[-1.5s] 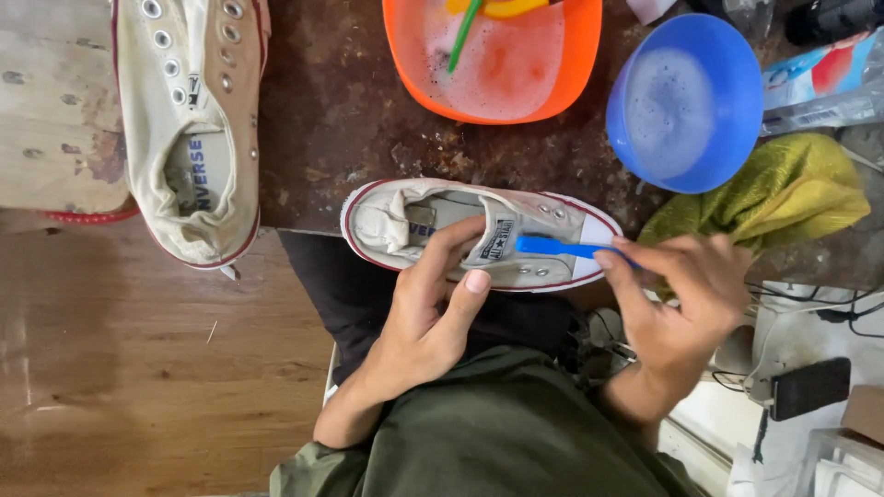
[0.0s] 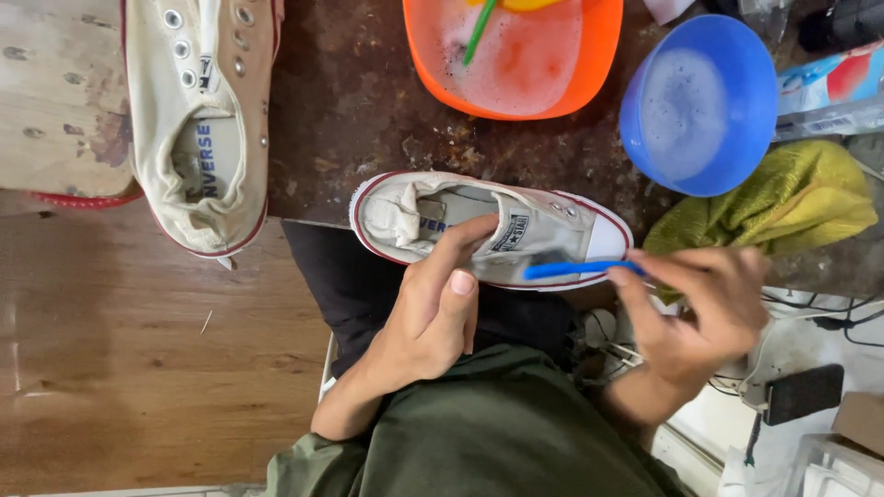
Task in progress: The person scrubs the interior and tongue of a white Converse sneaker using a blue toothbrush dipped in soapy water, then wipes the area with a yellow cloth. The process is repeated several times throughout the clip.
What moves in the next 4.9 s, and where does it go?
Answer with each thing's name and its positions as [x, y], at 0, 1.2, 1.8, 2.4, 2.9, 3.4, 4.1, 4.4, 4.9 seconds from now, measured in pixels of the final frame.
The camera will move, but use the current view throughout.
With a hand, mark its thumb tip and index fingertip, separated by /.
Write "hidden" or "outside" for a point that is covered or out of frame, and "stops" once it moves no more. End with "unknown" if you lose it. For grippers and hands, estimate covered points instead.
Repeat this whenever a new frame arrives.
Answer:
blue toothbrush: [605, 266] [583, 269] [633, 258] [609, 267] [621, 262] [631, 239] [615, 256] [624, 255] [636, 264]
left hand: [466, 275]/[505, 222] [485, 273]/[503, 220] [490, 271]/[503, 220] [493, 269]/[502, 219] [496, 267]/[501, 217] [497, 266]/[505, 216] stops
right hand: [616, 261]/[643, 257] [588, 258]/[611, 259] [646, 249]/[670, 253] [617, 260]/[642, 258] [634, 256]/[657, 253] [651, 231]/[674, 234] [627, 246]/[651, 247] [637, 244]/[663, 245] [657, 260]/[676, 251]

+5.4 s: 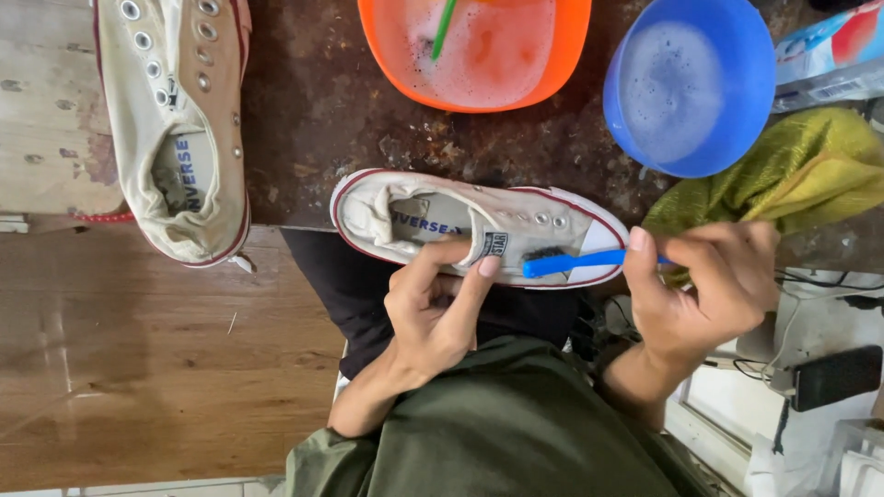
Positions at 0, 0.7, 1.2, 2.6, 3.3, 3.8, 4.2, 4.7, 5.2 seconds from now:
blue toothbrush: [605, 258] [632, 249] [673, 240] [669, 98] [736, 120] [753, 147] [712, 187] [584, 250] [596, 247]
left hand: [486, 262]/[480, 263] [481, 261]/[467, 271] [473, 264]/[474, 242] [472, 262]/[479, 235] [479, 261]/[485, 243] [479, 257]/[486, 238] [481, 264]/[485, 238] [480, 266]/[484, 238] [481, 267]/[485, 229]
right hand: [645, 221]/[656, 254] [681, 210]/[691, 251] [706, 218]/[730, 199] [694, 103]/[713, 106] [754, 111]/[781, 110] [780, 141]/[799, 170] [735, 181]/[753, 197] [606, 239]/[624, 247] [618, 237]/[639, 239]

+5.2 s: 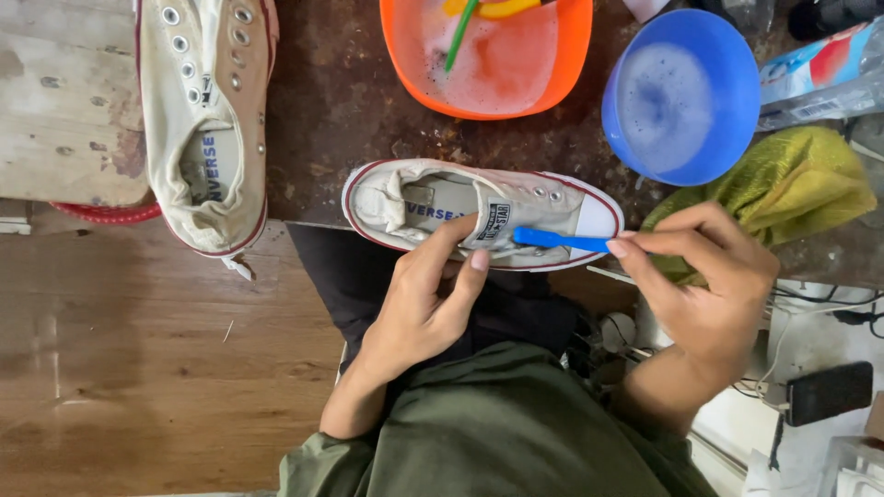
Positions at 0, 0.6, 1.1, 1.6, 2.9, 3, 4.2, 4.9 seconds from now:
blue toothbrush: [591, 244] [555, 252] [589, 242] [545, 249] [584, 245] [551, 247] [578, 233] [583, 232]
right hand: [612, 235]/[631, 237] [573, 243]/[588, 247] [610, 229]/[627, 236] [564, 239]/[578, 243] [605, 234]/[623, 241] [569, 236]/[587, 246] [601, 221]/[628, 229] [605, 221]/[629, 234]

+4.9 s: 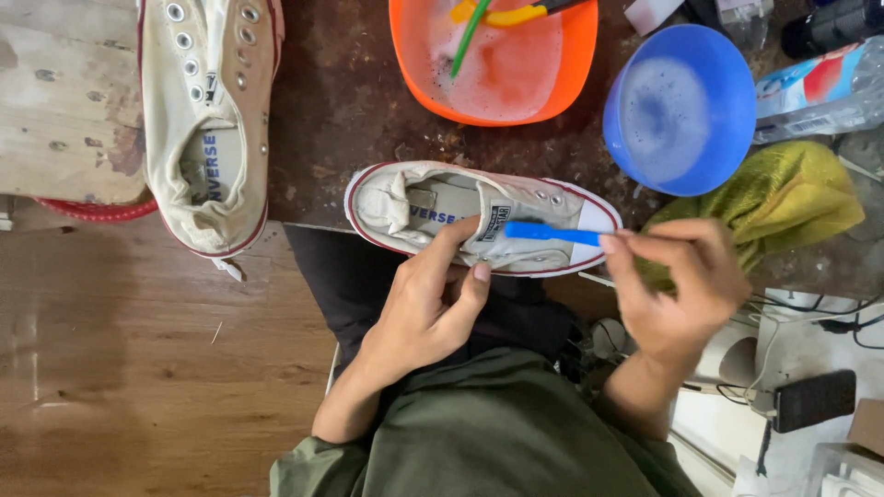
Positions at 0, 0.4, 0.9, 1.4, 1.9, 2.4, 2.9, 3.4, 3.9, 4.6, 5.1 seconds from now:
blue toothbrush: [584, 237] [561, 251] [580, 237] [592, 241] [566, 248] [611, 239] [736, 210] [775, 146] [757, 130] [739, 148] [739, 148]
yellow cloth: [767, 200] [767, 200] [767, 200] [767, 200] [767, 200] [767, 200] [767, 200] [767, 200] [767, 200] [739, 229] [685, 230]
left hand: [484, 269]/[489, 230] [485, 268]/[489, 231] [485, 269]/[489, 230] [485, 268]/[490, 229] [484, 267]/[487, 230] [482, 268]/[483, 229] [491, 267]/[486, 230] [491, 266]/[485, 229] [498, 260]/[490, 221] [498, 262]/[487, 217] [469, 263]/[488, 211]
right hand: [607, 227]/[630, 240] [582, 241]/[604, 254] [603, 222]/[623, 238] [612, 228]/[637, 241] [588, 234]/[605, 252] [632, 219]/[657, 237] [760, 195]/[781, 220] [810, 128]/[825, 157] [816, 138]/[838, 142] [769, 219]/[783, 226] [649, 295]/[729, 241]

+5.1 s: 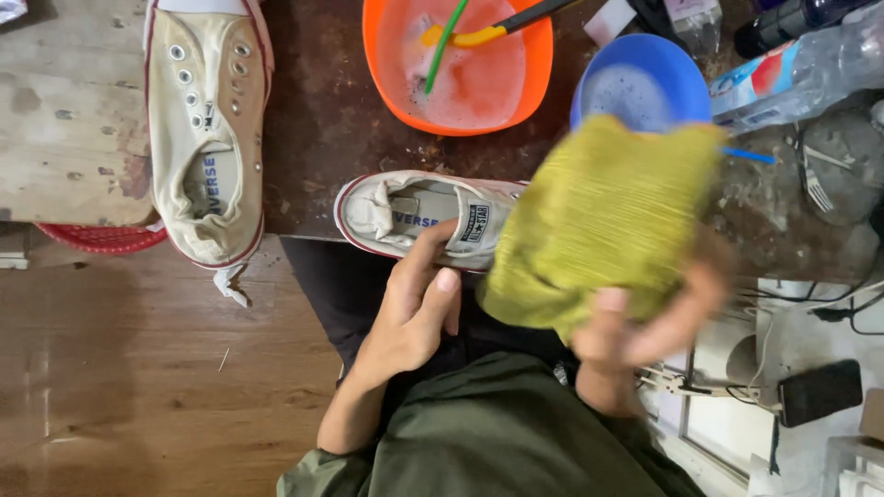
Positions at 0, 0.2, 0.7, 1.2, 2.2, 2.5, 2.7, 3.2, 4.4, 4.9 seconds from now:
yellow cloth: [602, 224] [470, 177] [470, 208] [428, 216] [421, 228] [436, 243] [481, 283] [479, 221] [581, 232] [553, 234]
white Converse sneaker: [467, 221] [442, 225] [446, 246] [407, 239] [414, 239] [420, 248] [457, 233] [445, 223] [484, 229] [481, 232]
left hand: [450, 272]/[469, 225] [437, 300]/[478, 259] [490, 370]/[497, 262] [451, 343]/[486, 270] [456, 340]/[476, 282] [471, 353]/[497, 259] [451, 307]/[486, 260] [468, 292]/[481, 260] [450, 304]/[456, 244] [436, 305]/[456, 235]
right hand: [610, 291]/[677, 239] [446, 281]/[472, 183] [512, 232]/[501, 247] [442, 284]/[463, 191] [442, 258]/[471, 224] [493, 245]/[489, 250] [591, 249]/[538, 249] [468, 269]/[490, 210] [562, 264]/[564, 242] [523, 269]/[532, 253]

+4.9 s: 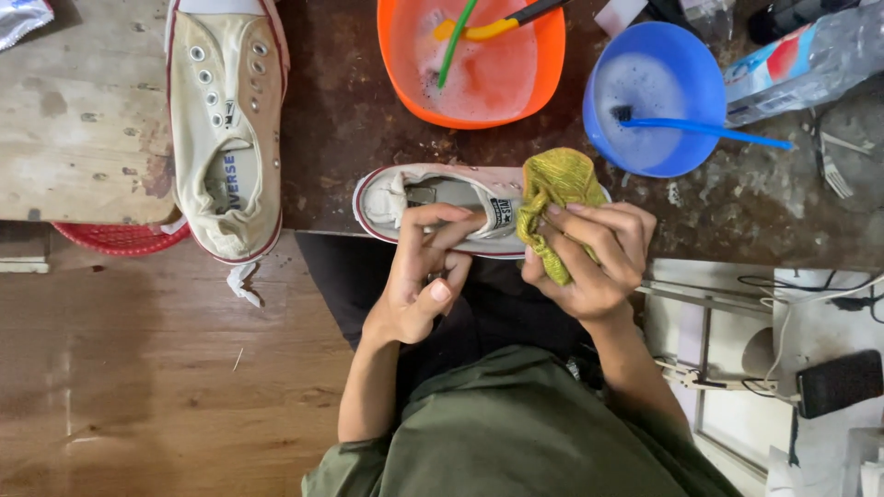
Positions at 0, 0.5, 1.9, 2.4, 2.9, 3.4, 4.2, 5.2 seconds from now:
yellow cloth: [558, 202] [549, 196] [511, 203] [511, 209] [533, 216] [539, 224] [534, 206] [547, 203]
white Converse sneaker: [486, 211] [484, 206] [461, 189] [459, 193] [478, 208] stops
left hand: [442, 285]/[461, 216] [450, 281]/[461, 203] [460, 289]/[459, 198] [465, 294]/[462, 198] [460, 287]/[459, 196] [465, 278]/[462, 197] [468, 269]/[470, 204] [473, 263]/[478, 208]
right hand: [529, 246]/[538, 231] [513, 231]/[523, 211] [464, 241]/[471, 221] [490, 212]/[499, 208] [523, 206]/[532, 222] [520, 218]/[537, 231] [504, 209]/[516, 206] [517, 210]/[529, 212]

